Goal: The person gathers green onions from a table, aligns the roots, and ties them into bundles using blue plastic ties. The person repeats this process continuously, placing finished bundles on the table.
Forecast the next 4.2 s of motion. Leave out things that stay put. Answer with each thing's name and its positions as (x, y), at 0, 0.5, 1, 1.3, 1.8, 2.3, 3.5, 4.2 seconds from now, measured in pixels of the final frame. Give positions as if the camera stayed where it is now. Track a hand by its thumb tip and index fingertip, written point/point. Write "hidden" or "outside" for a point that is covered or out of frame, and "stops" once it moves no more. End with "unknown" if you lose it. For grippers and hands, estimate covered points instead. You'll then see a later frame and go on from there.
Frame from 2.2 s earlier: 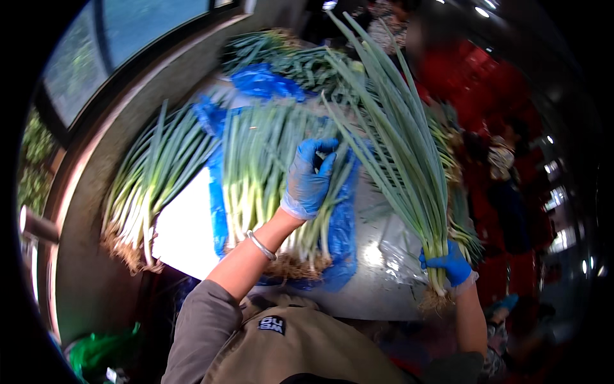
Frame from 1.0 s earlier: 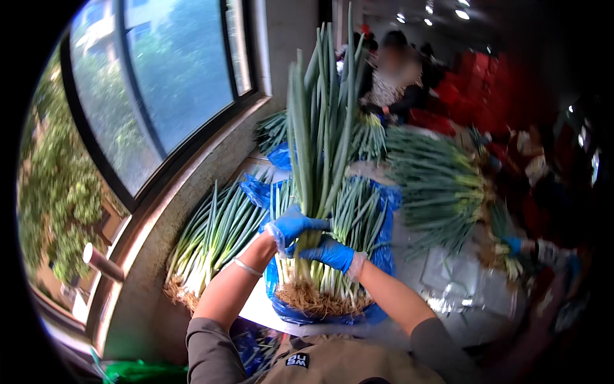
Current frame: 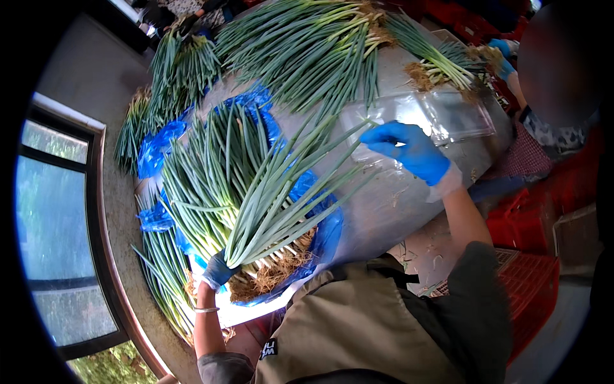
bunch of long green onions: (273, 206) (275, 210) (275, 206) (275, 210) (282, 213) (288, 212) (277, 207) (155, 187)
left hand: (240, 268)/(237, 252) (243, 269)/(240, 251) (242, 269)/(239, 250) (243, 269)/(240, 250) (243, 268)/(240, 252) (245, 265)/(243, 248) (242, 268)/(240, 251) (173, 246)/(173, 239)
right hand: (375, 150)/(366, 138) (344, 106)/(337, 108) (341, 198)/(342, 192) (342, 208)/(345, 203) (317, 129)/(313, 126) (309, 81)/(310, 90) (371, 157)/(371, 167) (319, 172)/(320, 174)

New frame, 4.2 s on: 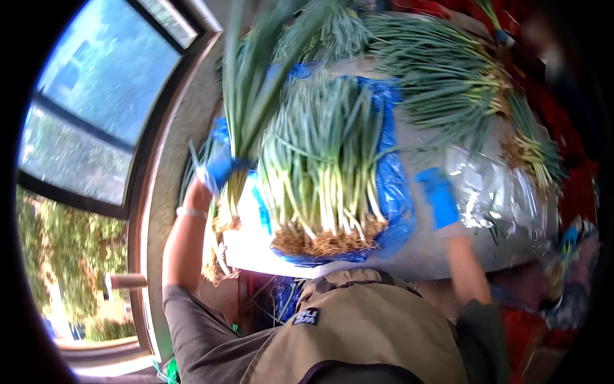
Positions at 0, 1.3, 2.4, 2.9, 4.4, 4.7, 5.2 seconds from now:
bunch of long green onions: (249, 106) (205, 205) stops
bunch of slender green onions: hidden hidden (355, 159) (351, 148) (327, 153) (330, 179) (341, 189)
left hand: (252, 162)/(253, 156) (287, 195)/(292, 194) (156, 227)/(151, 209) (311, 205)/(313, 205) (263, 151)/(267, 129) (262, 182)/(268, 179) (269, 163)/(284, 148)
right hand: (423, 177)/(420, 179) (394, 130)/(391, 131) (366, 165)/(365, 163) (347, 195)/(362, 182) (386, 224)/(380, 213) (390, 239)/(384, 231) (393, 241)/(387, 231)

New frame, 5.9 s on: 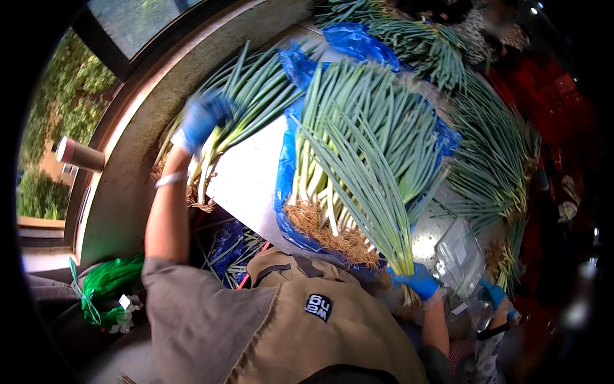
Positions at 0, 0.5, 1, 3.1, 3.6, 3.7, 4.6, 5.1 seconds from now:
bunch of slender green onions: (372, 197) (373, 191) (372, 195) (379, 224) (453, 196) (467, 184) (495, 191) (495, 191)
bunch of thick green onions: hidden hidden hidden hidden (404, 182) (404, 182) (400, 176) (420, 189)
left hand: (229, 121)/(238, 123) (302, 122)/(310, 111) (272, 108)/(277, 110) (249, 183)/(251, 182) (244, 178)/(248, 171) (237, 175)/(241, 167) (356, 221)/(364, 215) (375, 216)/(383, 212)
right hand: (396, 276)/(391, 266) (400, 277)/(397, 269) (400, 277)/(396, 271) (441, 256)/(436, 238) (482, 212)/(480, 201) (511, 207)/(512, 194) (368, 200)/(379, 199) (399, 214)/(400, 207)

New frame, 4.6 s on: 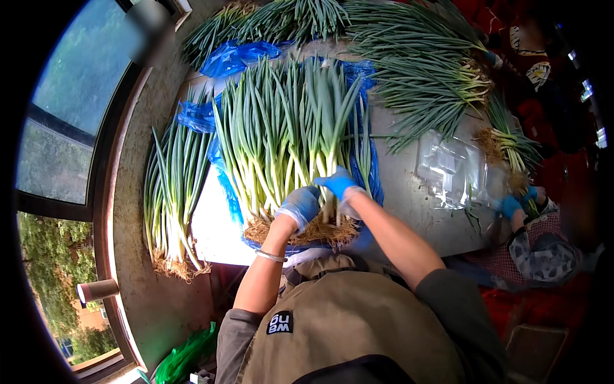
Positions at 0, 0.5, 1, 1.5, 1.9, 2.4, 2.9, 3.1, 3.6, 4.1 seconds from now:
bunch of thick green onions: (331, 139) (354, 137) (416, 92) (370, 71) (305, 99) (253, 155) (277, 142) (292, 150) (301, 153) (296, 158)
left hand: (315, 205)/(320, 195) (323, 191)/(331, 182) (301, 155)/(300, 157) (317, 75)/(333, 76) (269, 148)/(275, 143) (205, 169)/(202, 163) (178, 332)/(171, 325) (217, 302)/(223, 294) (241, 164)/(243, 151) (331, 211)/(328, 208)
right hand: (317, 179)/(330, 171) (350, 172)/(349, 166) (411, 154)/(407, 139) (393, 154)/(379, 135) (323, 146)/(316, 141) (278, 197)/(277, 193) (319, 187)/(313, 180) (340, 190)/(337, 183) (340, 192)/(340, 188) (330, 191)/(330, 187)

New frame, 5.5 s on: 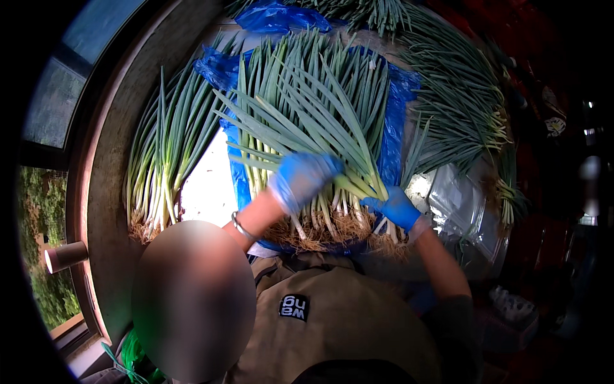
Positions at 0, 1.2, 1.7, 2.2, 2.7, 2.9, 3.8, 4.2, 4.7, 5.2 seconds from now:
bunch of thick green onions: (336, 154) (314, 156) (317, 157) (326, 66) (337, 174) (335, 184) (326, 180) (328, 182) (322, 173) (327, 174)
left hand: (331, 176)/(341, 166) (317, 203)/(318, 197) (314, 265)/(310, 260) (370, 144)/(347, 120) (273, 195)/(279, 182) (277, 196)/(285, 186) (285, 207)/(291, 185) (291, 207)/(293, 188) (301, 196)/(285, 181) (297, 201)/(294, 186)
right hand: (366, 201)/(364, 197) (344, 212)/(349, 207) (347, 202)/(349, 194) (347, 144)/(330, 133) (377, 249)/(372, 247) (402, 259)/(398, 259) (367, 191)/(357, 180) (358, 203)/(352, 190) (341, 197)/(335, 184) (322, 202)/(328, 195)

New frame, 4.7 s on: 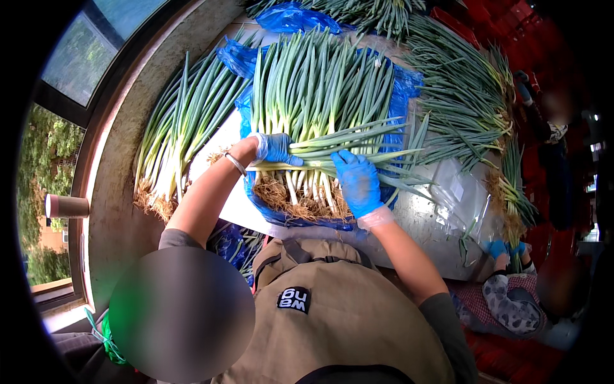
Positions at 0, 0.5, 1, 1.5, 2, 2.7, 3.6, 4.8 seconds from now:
bunch of thick green onions: (326, 149) (331, 152) (337, 151) (327, 153) (334, 154) (332, 160) stops
left hand: (305, 166)/(291, 157) (300, 174)/(299, 162) (297, 174)/(293, 158) (294, 173)/(293, 162) (292, 170)/(295, 158) (289, 177)/(290, 166) (282, 178)/(285, 167) (279, 174)/(280, 167)
right hand: (343, 170)/(337, 157) (325, 177)/(331, 172) (306, 161)/(309, 166) (382, 119)/(378, 125) (374, 180)/(370, 168) (395, 135)/(391, 133) (407, 152)/(401, 144) (433, 161)/(426, 166)

